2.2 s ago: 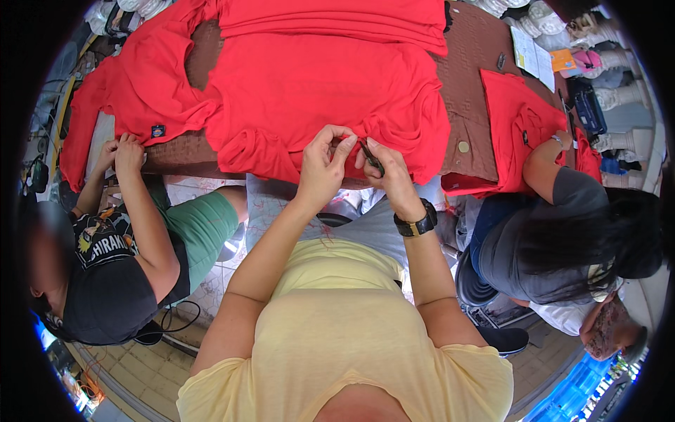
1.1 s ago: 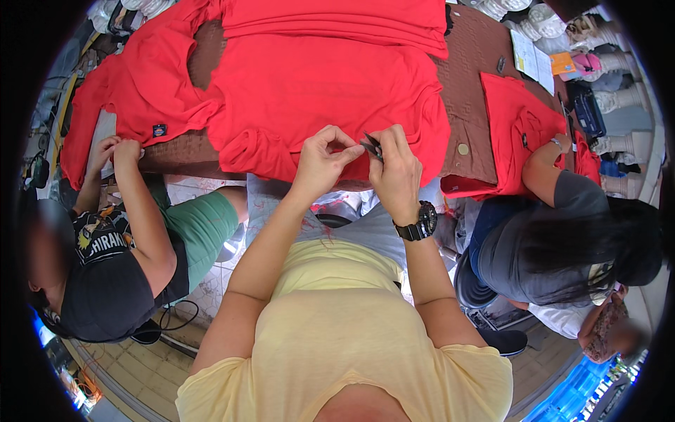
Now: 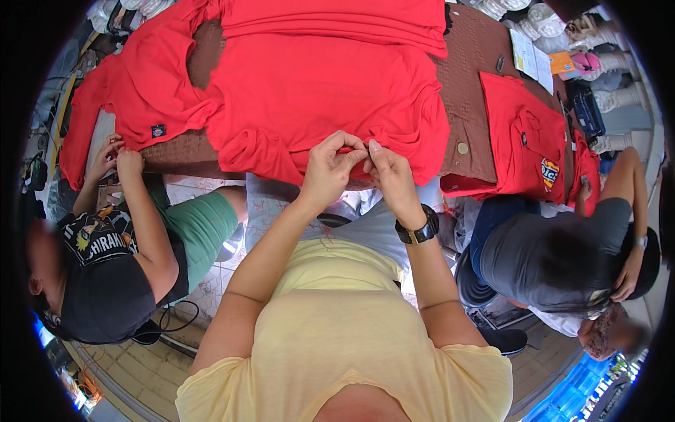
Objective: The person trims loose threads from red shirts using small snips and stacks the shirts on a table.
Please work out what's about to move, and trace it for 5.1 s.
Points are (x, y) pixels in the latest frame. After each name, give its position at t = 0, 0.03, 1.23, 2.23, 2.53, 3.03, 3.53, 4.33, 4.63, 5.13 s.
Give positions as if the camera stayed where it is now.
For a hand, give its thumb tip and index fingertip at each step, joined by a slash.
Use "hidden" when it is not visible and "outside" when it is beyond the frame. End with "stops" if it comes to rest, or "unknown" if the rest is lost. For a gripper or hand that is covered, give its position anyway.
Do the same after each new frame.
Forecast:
small black thread snips: (370, 158) (370, 158) (404, 150) (401, 155) (406, 154) (372, 170) (395, 170) (367, 161) (383, 175) (411, 141)
left hand: (363, 153)/(362, 150) (363, 153)/(362, 151) (346, 185)/(338, 175) (364, 143)/(361, 137) (355, 138)/(356, 138) (361, 149)/(361, 149) (361, 148)/(355, 136) (362, 148)/(359, 149) (351, 141)/(350, 143) (332, 197)/(325, 186)
right hand: (373, 145)/(368, 173) (372, 145)/(368, 172) (381, 149)/(386, 146) (380, 148)/(381, 137) (386, 139)/(390, 133) (381, 151)/(365, 178) (395, 144)/(388, 151) (375, 154)/(363, 179) (386, 151)/(380, 179) (390, 145)/(390, 137)

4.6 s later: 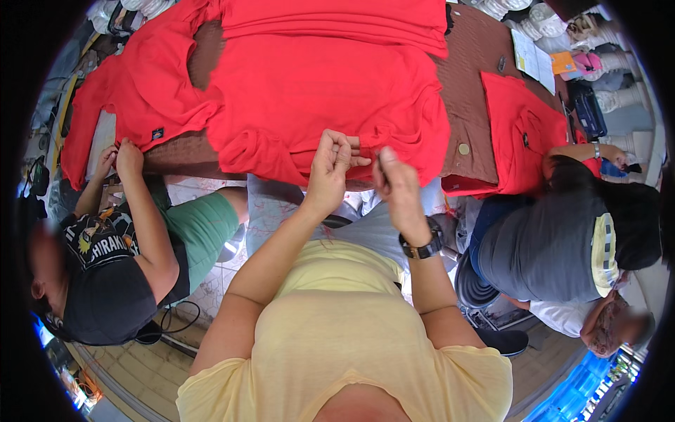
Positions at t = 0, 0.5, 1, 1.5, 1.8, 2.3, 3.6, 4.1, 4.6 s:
small black thread snips: (384, 177) (412, 142) (427, 123) (412, 142) (409, 149) (406, 152) hidden (374, 128) (362, 144)
left hand: (352, 142)/(351, 144) (333, 199)/(326, 188) (374, 153)/(383, 129) (346, 135)/(344, 136) (357, 153)/(353, 152) (356, 134)/(355, 130) (316, 173)/(306, 159) (309, 159)/(308, 156) (326, 141)/(323, 134)
right hand: (387, 153)/(381, 181) (391, 147)/(391, 139) (416, 138)/(396, 113) (390, 132)/(397, 127) (380, 143)/(387, 135) (378, 148)/(387, 142) (396, 128)/(392, 111) (371, 133)/(374, 119) (352, 143)/(359, 137)

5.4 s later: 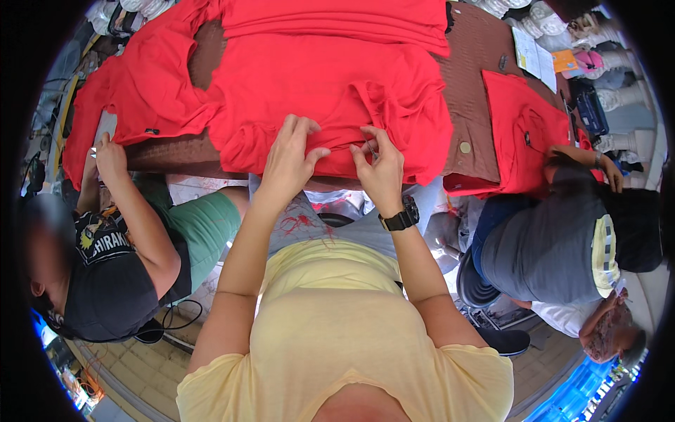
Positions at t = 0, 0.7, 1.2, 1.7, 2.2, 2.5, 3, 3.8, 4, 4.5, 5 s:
small black thread snips: (370, 148) (389, 121) (325, 136) (331, 127) (340, 120) (328, 128) (312, 155) (310, 155) (362, 147) (373, 126) (369, 139)
left hand: (320, 150)/(312, 133) (282, 120)/(275, 103) (307, 138)/(300, 131) (301, 128)/(295, 126) (299, 129)/(295, 127) (302, 130)/(301, 127) (296, 133)/(295, 132) (298, 140)/(297, 139) (302, 166)/(299, 158) (343, 135)/(343, 112) (247, 143)/(239, 145)
right hand: (358, 149)/(365, 136) (370, 111)/(373, 99) (322, 144)/(324, 128) (324, 129)/(329, 124) (326, 114)/(333, 114) (318, 122)/(319, 127) (318, 143)/(306, 166) (312, 136)/(308, 155) (344, 139)/(352, 148) (369, 123)/(379, 120) (339, 142)/(346, 133)

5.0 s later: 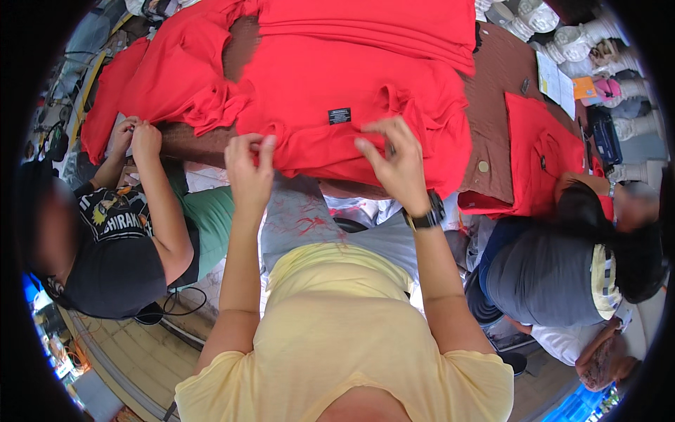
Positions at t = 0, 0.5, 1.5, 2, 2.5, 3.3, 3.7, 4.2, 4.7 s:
small black thread snips: (389, 149) (433, 117) (395, 132) (394, 136) (391, 142) (364, 162) (361, 162) (388, 148) (350, 181)
left hand: (270, 140)/(261, 141) (318, 153)/(306, 123) (346, 147)/(335, 138) (358, 139)/(349, 121) (347, 134)/(349, 137) (352, 159)/(350, 159) (352, 164)/(351, 163) (334, 153)/(336, 154) (333, 155)/(334, 154)
right hand: (361, 148)/(368, 140) (424, 114)/(423, 99) (375, 132)/(375, 127) (381, 133)/(374, 135) (373, 138)/(368, 136) (374, 155)/(367, 179) (366, 156)/(363, 180) (372, 149)/(373, 151) (353, 163)/(346, 193)

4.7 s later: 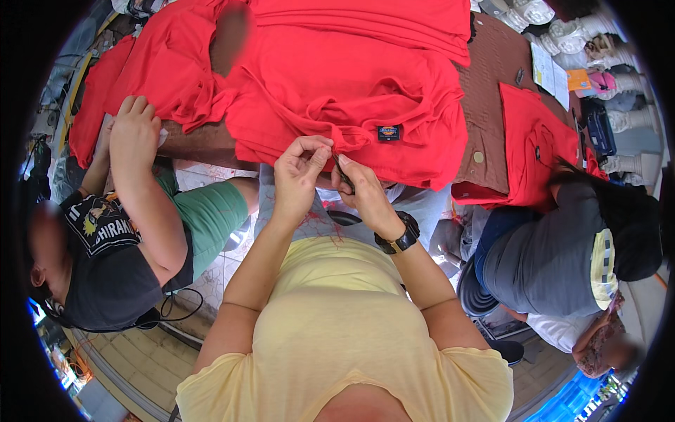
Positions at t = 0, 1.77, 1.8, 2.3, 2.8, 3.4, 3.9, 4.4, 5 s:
small black thread snips: (344, 174) (418, 126) (419, 125) (428, 108) (384, 114) (354, 145) (398, 149) (399, 116) (409, 108)
left hand: (325, 148)/(326, 146) (298, 219)/(292, 206) (303, 206)/(294, 191) (326, 126)/(323, 128) (327, 120)/(327, 123) (339, 141)/(341, 141) (333, 172)/(333, 156) (330, 119)/(328, 112) (327, 112)/(326, 107)
right hand: (346, 156)/(340, 187) (399, 121)/(398, 116) (400, 119)/(400, 114) (400, 106)/(405, 91) (386, 116)/(381, 101) (360, 135)/(353, 163) (379, 134)/(379, 137) (382, 113)/(378, 127) (388, 102)/(380, 89)

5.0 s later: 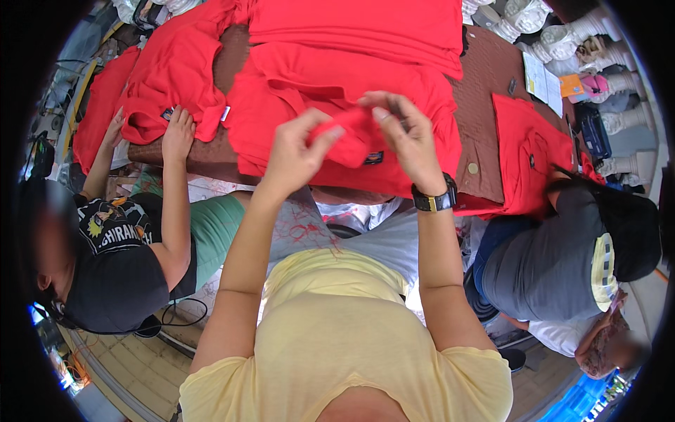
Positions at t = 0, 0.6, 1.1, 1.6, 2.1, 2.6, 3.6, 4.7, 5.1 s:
small black thread snips: (402, 121) (357, 138) (353, 138) (360, 152) (361, 148) (422, 127) (343, 99) (366, 152) (369, 152)
left hand: (326, 126)/(325, 122) (267, 126)/(255, 93) (314, 135)/(311, 123) (287, 128)/(286, 133) (308, 129)/(305, 119) (298, 145)/(287, 152) (292, 98)/(285, 85) (270, 180)/(276, 181) (305, 159)/(291, 148)
right hand: (382, 117)/(375, 104) (342, 144)/(343, 128) (344, 152)/(345, 139) (343, 155)/(344, 142) (345, 154)/(349, 135) (403, 143)/(406, 128) (349, 104)/(346, 93) (347, 158)/(356, 144) (348, 157)/(357, 143)

